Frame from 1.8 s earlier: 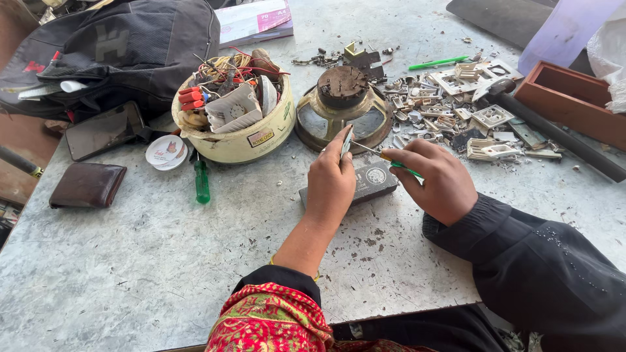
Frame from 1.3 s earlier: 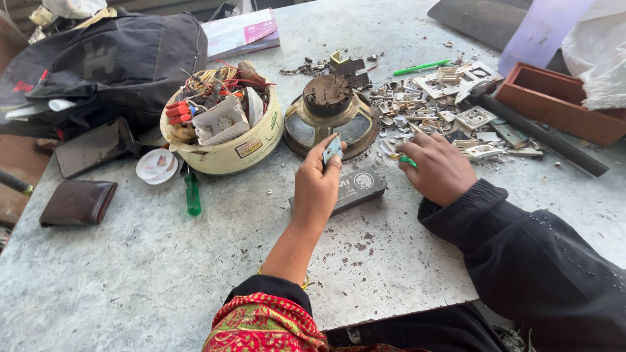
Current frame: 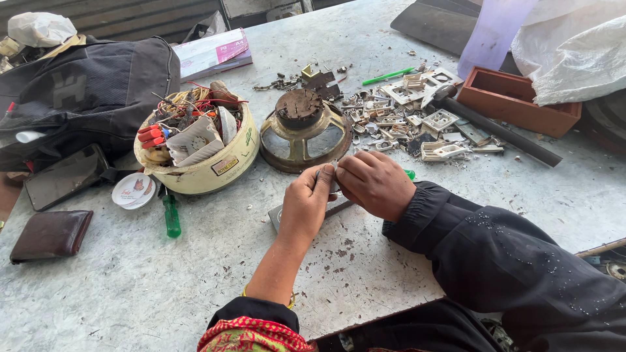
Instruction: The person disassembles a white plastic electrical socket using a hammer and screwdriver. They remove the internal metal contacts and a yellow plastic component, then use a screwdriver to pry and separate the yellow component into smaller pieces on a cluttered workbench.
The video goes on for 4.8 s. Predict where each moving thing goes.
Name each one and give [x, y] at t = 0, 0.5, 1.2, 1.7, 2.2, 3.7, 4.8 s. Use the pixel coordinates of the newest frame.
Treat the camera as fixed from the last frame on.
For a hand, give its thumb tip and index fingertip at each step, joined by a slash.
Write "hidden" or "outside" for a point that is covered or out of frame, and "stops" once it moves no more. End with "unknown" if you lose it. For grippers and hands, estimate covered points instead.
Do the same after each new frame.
small blue-green plate: [333, 173] [330, 173] [325, 177] [340, 173] [340, 171] [340, 166] [345, 167]
left hand: [330, 168]/[338, 168] [336, 177]/[342, 166] [337, 173]/[336, 167] stops
right hand: [342, 189]/[339, 172] [343, 190]/[337, 171] [342, 179]/[338, 171] [351, 171]/[346, 172] [348, 177]/[349, 168] [351, 180]/[350, 171] [359, 180]/[356, 169]

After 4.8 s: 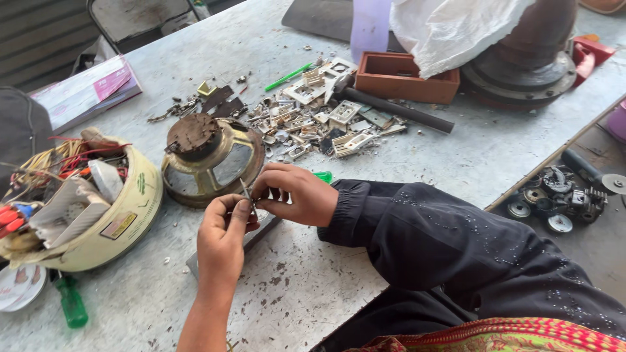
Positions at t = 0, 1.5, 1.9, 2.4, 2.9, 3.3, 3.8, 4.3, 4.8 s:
small blue-green plate: [247, 196] [252, 203] [252, 206] [250, 205] [252, 207] [252, 208] [252, 205] [244, 206] [234, 194]
left hand: [243, 202]/[249, 200] [245, 205]/[251, 205] [244, 206]/[251, 206] [242, 205]/[248, 205] [246, 206]/[251, 208] [246, 205]/[252, 207] [246, 206]/[252, 206] [240, 206]/[240, 197] [223, 203]/[220, 187]
right hand: [264, 207]/[258, 196] [257, 209]/[257, 199] [256, 208]/[258, 199] [257, 213]/[254, 198] [257, 212]/[256, 202] [257, 210]/[258, 202] [259, 213]/[257, 201] [260, 220]/[251, 211] [264, 213]/[253, 204]

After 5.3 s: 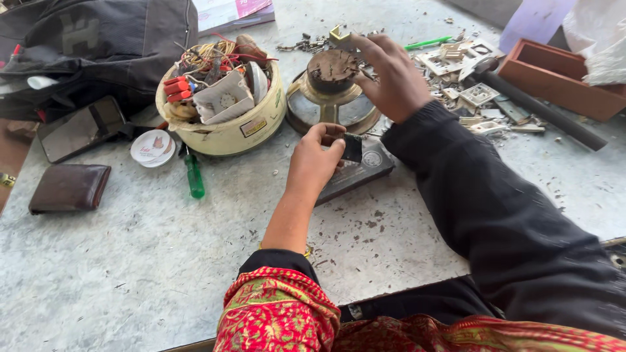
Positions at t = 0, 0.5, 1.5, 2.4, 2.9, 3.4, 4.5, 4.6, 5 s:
small black square piece: [350, 149] [344, 149] [338, 150] [342, 151] [333, 155] [343, 154] [348, 156] [339, 157] [349, 145]
claw hammer with black handle: [533, 106] [523, 96] [523, 83] [434, 146] [418, 160] [417, 141] [427, 127] [421, 159] [447, 116]
left hand: [340, 142]/[341, 132] [335, 144]/[325, 141] [331, 145]/[330, 138] [335, 144]/[337, 139] [336, 145]/[338, 141] [336, 144]/[338, 138] [338, 151]/[340, 145] [338, 147]/[342, 141] [338, 138]/[341, 132]
right hand: [358, 78]/[354, 40] [495, 104]/[505, 90] [524, 80]/[524, 68] [409, 154]/[394, 129] [395, 162]/[369, 155] [398, 146]/[389, 127] [407, 150]/[393, 136] [402, 161]/[377, 148] [430, 123]/[432, 87]

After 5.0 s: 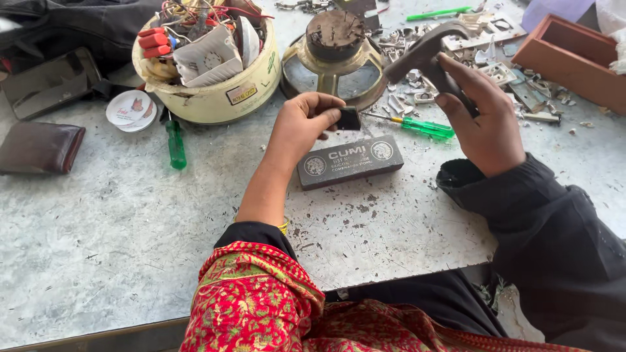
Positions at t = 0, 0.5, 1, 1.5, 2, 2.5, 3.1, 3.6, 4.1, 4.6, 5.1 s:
green-handled screwdriver with yellow collar: [416, 125] [416, 125] [416, 125] [416, 125] [416, 125] [416, 125] [416, 125] [416, 125] [416, 125] [427, 117] [439, 111]
small blue-green plate: [346, 110] [304, 117] [293, 116] [280, 116] stops
small black square piece: [348, 120] [345, 119] [341, 117] [337, 115] [375, 118] hidden hidden hidden hidden hidden hidden
claw hammer with black handle: [460, 93] [499, 100] [559, 86] [547, 102] stops
left hand: [336, 112]/[341, 105] [316, 123]/[306, 119] [315, 112]/[309, 113] [353, 113]/[348, 107] [374, 121]/[372, 98] [402, 144]/[399, 120] [465, 250]/[462, 231] [406, 130]/[416, 118] [333, 126]/[336, 107] [332, 125]/[326, 93] [337, 121]/[320, 87]
right hand: [439, 100]/[446, 59] [457, 88]/[463, 54] [517, 73]/[521, 47] [410, 115]/[403, 91] [384, 124]/[384, 113] [369, 19]/[367, 5] outside [461, 78]/[455, 64] [425, 100]/[416, 93] [414, 132]/[405, 118] [411, 115]/[409, 92]

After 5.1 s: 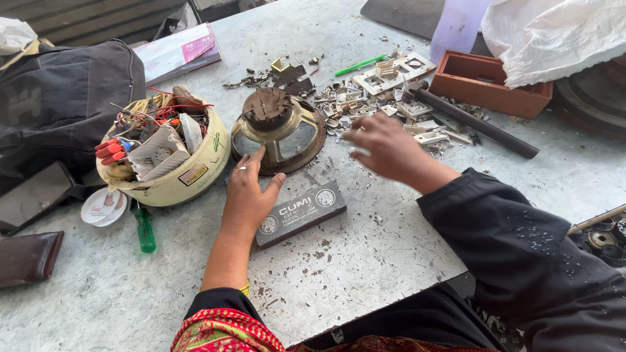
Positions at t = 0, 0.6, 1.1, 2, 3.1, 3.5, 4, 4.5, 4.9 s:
green-handled screwdriver with yellow collar: [360, 153] [373, 142] stops
grey CUMI sharpening stone box: [298, 212] [293, 214] [313, 204] [321, 202] stops
round speaker frame with magnet: [277, 130] [274, 155] [272, 158] [266, 155] stops
small metal contact piece: hidden hidden hidden hidden [318, 181] [324, 197] stops
left hand: [283, 174]/[262, 147] [263, 165]/[251, 174] [265, 180]/[252, 182] [282, 168]/[277, 174] [297, 177]/[299, 171] [291, 177]/[292, 170] [262, 159]/[260, 151] [267, 166]/[266, 156] [141, 161]/[133, 156]
right hand: [349, 155]/[343, 135] [317, 228]/[303, 200] [337, 222]/[310, 194] [309, 93]/[307, 87] [320, 176]/[312, 171] [312, 177]/[307, 169] [293, 151]/[288, 142] [292, 171]/[286, 159] [327, 186]/[323, 177]

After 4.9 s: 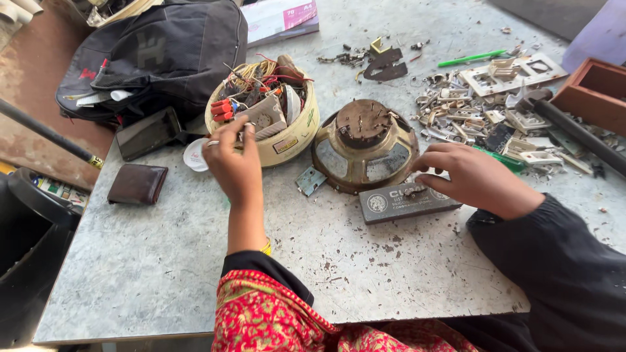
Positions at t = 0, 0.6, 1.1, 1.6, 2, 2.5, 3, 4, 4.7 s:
white plastic socket box with knob: [262, 118] [263, 115] [241, 104] [332, 114] [419, 162] [414, 157] [406, 142] [399, 159] [408, 167]
left hand: [251, 125]/[245, 118] [262, 136]/[258, 127] [246, 122]/[249, 116] [310, 136]/[297, 126] [390, 189]/[410, 176] [390, 180]/[400, 168] [389, 167]/[393, 158] [409, 186]/[363, 133] [411, 186]/[388, 150]
right hand: [419, 182]/[415, 171] [416, 189]/[410, 172] [420, 190]/[414, 173] [420, 184]/[409, 162] [438, 169]/[416, 144] [440, 168]/[424, 141] [421, 166]/[428, 135] [424, 167]/[415, 142] [429, 170]/[413, 143]

